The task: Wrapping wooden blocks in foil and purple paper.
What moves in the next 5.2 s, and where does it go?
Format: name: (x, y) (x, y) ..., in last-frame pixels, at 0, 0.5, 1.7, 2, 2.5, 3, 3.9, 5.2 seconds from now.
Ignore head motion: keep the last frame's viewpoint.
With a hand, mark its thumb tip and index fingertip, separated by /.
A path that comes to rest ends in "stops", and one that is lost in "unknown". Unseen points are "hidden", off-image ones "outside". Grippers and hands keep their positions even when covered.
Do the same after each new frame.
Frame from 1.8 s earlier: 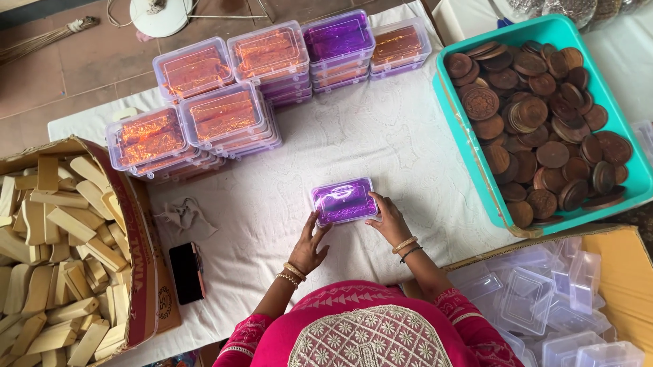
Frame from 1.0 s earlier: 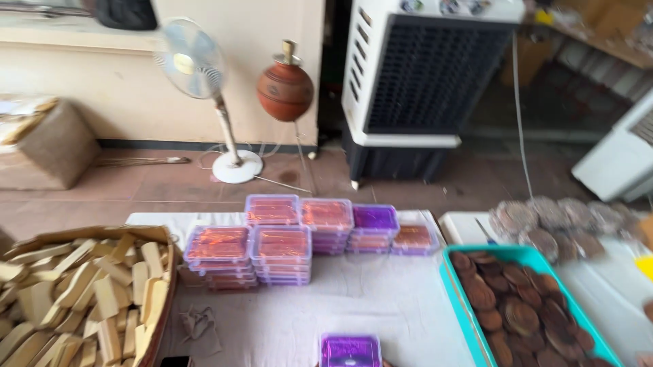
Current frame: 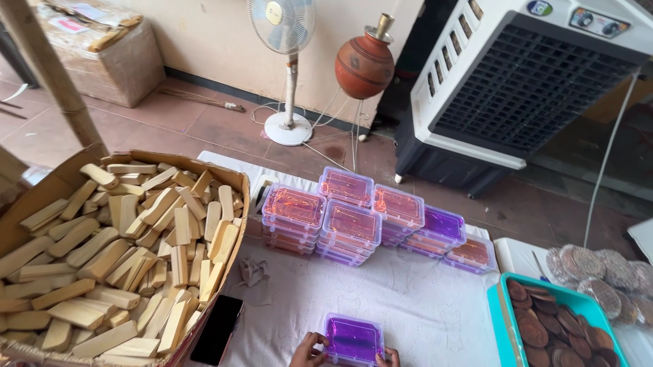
clear plastic box with purple contents: (353, 339) (394, 302) (444, 289) (419, 266) (402, 258) stops
small white rag: (253, 275) (253, 275) (253, 275) (253, 275) (253, 275) (253, 275) (253, 275) (304, 294)
left hand: (328, 353)/(327, 344) (311, 355)/(309, 327) (314, 362)/(318, 336) (315, 359)/(319, 334) (321, 355)/(321, 333) (323, 353)/(323, 331) outside (306, 311)/(308, 310)
right hand: (375, 349)/(382, 342) (416, 328)/(419, 324) (464, 310)/(465, 307) (438, 282)/(440, 279) (420, 273)/(421, 270) (418, 281)/(424, 278) outside outside/(388, 363)

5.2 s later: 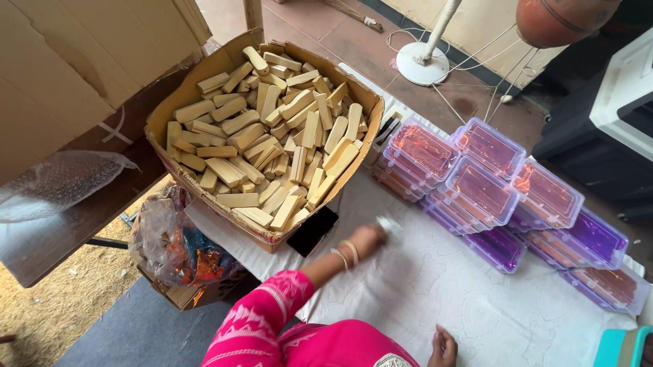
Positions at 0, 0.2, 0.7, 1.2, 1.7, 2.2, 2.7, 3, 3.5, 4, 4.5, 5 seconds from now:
small white rag: (387, 227) (426, 307) (421, 322) (411, 333) (407, 280) (409, 323) (414, 341) (413, 342) (414, 342) (418, 343) (388, 296) (416, 333)
grooved rectangular wooden block: hidden hidden hidden (312, 146) (400, 291) (390, 275) (371, 228) (380, 220) stops
grooved rectangular wooden block: hidden hidden hidden hidden hidden hidden hidden hidden (280, 151) (288, 157) (377, 286) (378, 240)
left hand: (384, 243)/(385, 243) (405, 317)/(414, 316) (316, 162)/(314, 155) (311, 159)/(299, 147) (395, 300)/(405, 279) (383, 280)/(382, 265) (359, 239)/(359, 226) (324, 162)/(323, 158) (278, 157)/(285, 147) (283, 150)/(282, 150) (386, 295)/(387, 291) (365, 232)/(363, 232)
right hand: (439, 331)/(438, 325) (438, 301)/(424, 285) (437, 315)/(436, 307) (413, 328)/(417, 318) (401, 283)/(400, 268) (425, 301)/(411, 306) (425, 325)/(424, 327) (425, 327)/(427, 328) (426, 326)/(421, 326) (435, 327)/(426, 325) (371, 301)/(384, 272) (404, 325)/(403, 327)

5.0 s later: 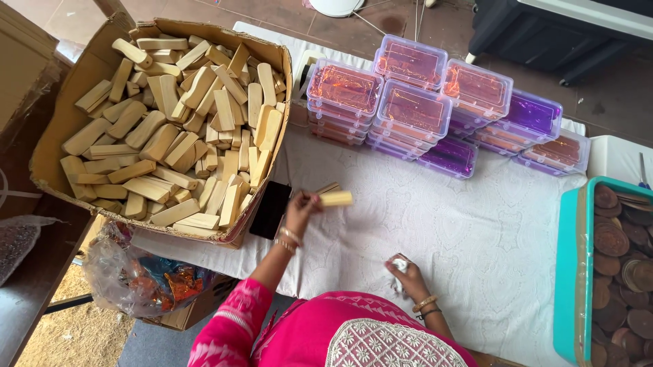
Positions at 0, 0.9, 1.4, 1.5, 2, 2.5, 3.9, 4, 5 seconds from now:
grooved rectangular wooden block: (335, 199) (319, 193) stops
curved wooden block: hidden hidden hidden hidden (204, 164) (210, 172) (366, 251) (363, 242) (356, 185)
left hand: (318, 197)/(316, 198) (235, 175)/(228, 167) (221, 182)/(220, 180) (211, 178)/(223, 174) (224, 176)/(221, 166) (227, 182)/(220, 168) (358, 240)/(350, 239) (352, 234)/(343, 234) (257, 160)/(257, 151)
right hand: (385, 267)/(386, 268) (396, 265)/(396, 268) (396, 266)/(396, 264) (395, 265)/(395, 264) (394, 266)/(393, 265) (396, 265)/(395, 264) (370, 263)/(384, 258) (377, 264)/(388, 260) (399, 262)/(397, 263)

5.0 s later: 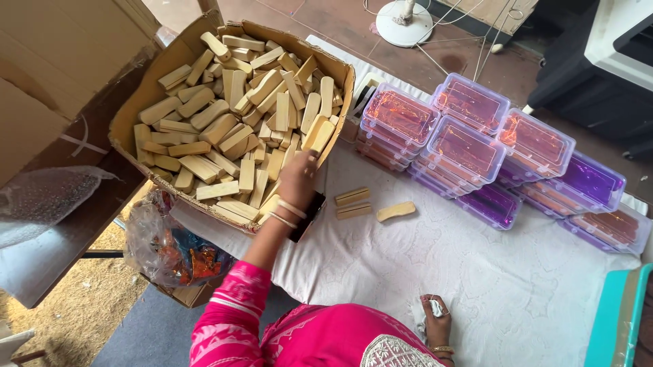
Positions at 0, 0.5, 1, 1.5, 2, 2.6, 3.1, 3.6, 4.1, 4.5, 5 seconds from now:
small white rag: (428, 312) (433, 310) (435, 308) (432, 308) (432, 308) (433, 309) (433, 309) (429, 311) (428, 311) (425, 309) (439, 271)
curved wooden block: hidden hidden hidden hidden hidden hidden hidden hidden hidden (224, 161) (371, 248)
left hand: (313, 164)/(316, 156) (269, 182)/(271, 172) (222, 150)/(227, 145) (291, 181)/(289, 173) (287, 182)/(291, 169) (288, 188)/(292, 175) (271, 180)/(268, 162) (203, 168)/(189, 145) (192, 157)/(196, 144) (228, 165)/(231, 150) (388, 241)/(384, 225)
right hand: (423, 297)/(421, 298) (427, 297)/(424, 295) (427, 296)/(424, 296) (425, 295)/(423, 295) (426, 295)/(423, 294) (427, 295)/(424, 295) (426, 297)/(423, 297) (424, 298)/(422, 298) (424, 299)/(422, 298) (423, 296)/(422, 295) (434, 278)/(444, 257)

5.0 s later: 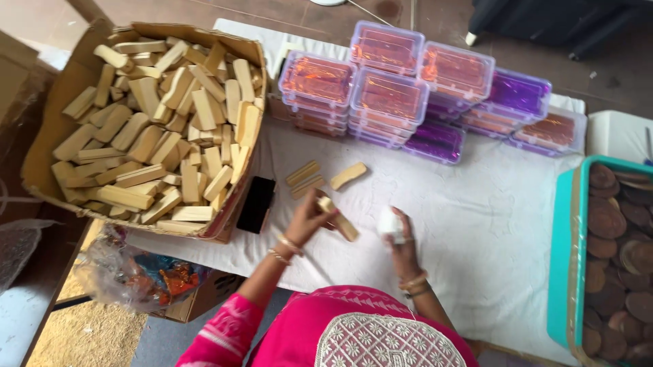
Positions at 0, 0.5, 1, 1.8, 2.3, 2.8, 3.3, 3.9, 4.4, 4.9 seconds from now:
small white rag: (391, 224) (383, 253) (433, 264) (437, 271) (437, 272) (436, 273) (433, 270) (316, 219) (272, 171) (272, 171)
curved wooden block: (339, 219) (371, 245) (351, 171) (353, 167) (360, 171) (358, 169) (339, 170) stops
clear plastic bag of foil wrappers: (133, 275) (133, 275) (133, 275) (133, 275) (133, 275) (133, 275) (133, 275) (133, 275) (133, 275) (61, 319)
left hand: (336, 211)/(328, 197) (372, 244)/(368, 234) (340, 175)/(338, 177) (349, 185)/(345, 171) (354, 186)/(352, 176) (354, 183)/(351, 172) (381, 223)/(380, 209) (307, 225)/(307, 218) (273, 239)/(272, 231) (105, 311)/(96, 301)
right hand: (387, 232)/(393, 209) (370, 262)/(369, 248) (427, 253)/(423, 252) (432, 263)/(430, 260) (432, 263)/(430, 260) (431, 263)/(429, 261) (428, 257)/(424, 255) (364, 265)/(353, 262) (375, 259)/(370, 252) (374, 255)/(373, 252)

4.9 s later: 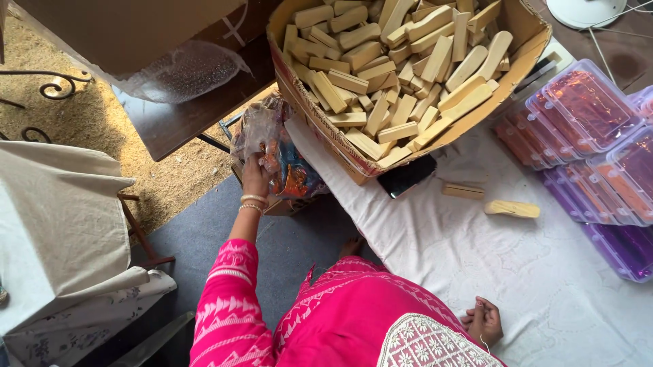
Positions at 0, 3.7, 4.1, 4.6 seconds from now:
clear plastic bag of foil wrappers: (273, 153) (246, 225) (266, 199) (276, 184)
left hand: (259, 165)/(260, 154) (249, 215)/(247, 214) (238, 215)/(240, 213) (271, 195)/(273, 188)
right hand: (478, 302)/(477, 298) (360, 267)/(363, 268) (348, 250)/(350, 249) (366, 251)/(364, 249)

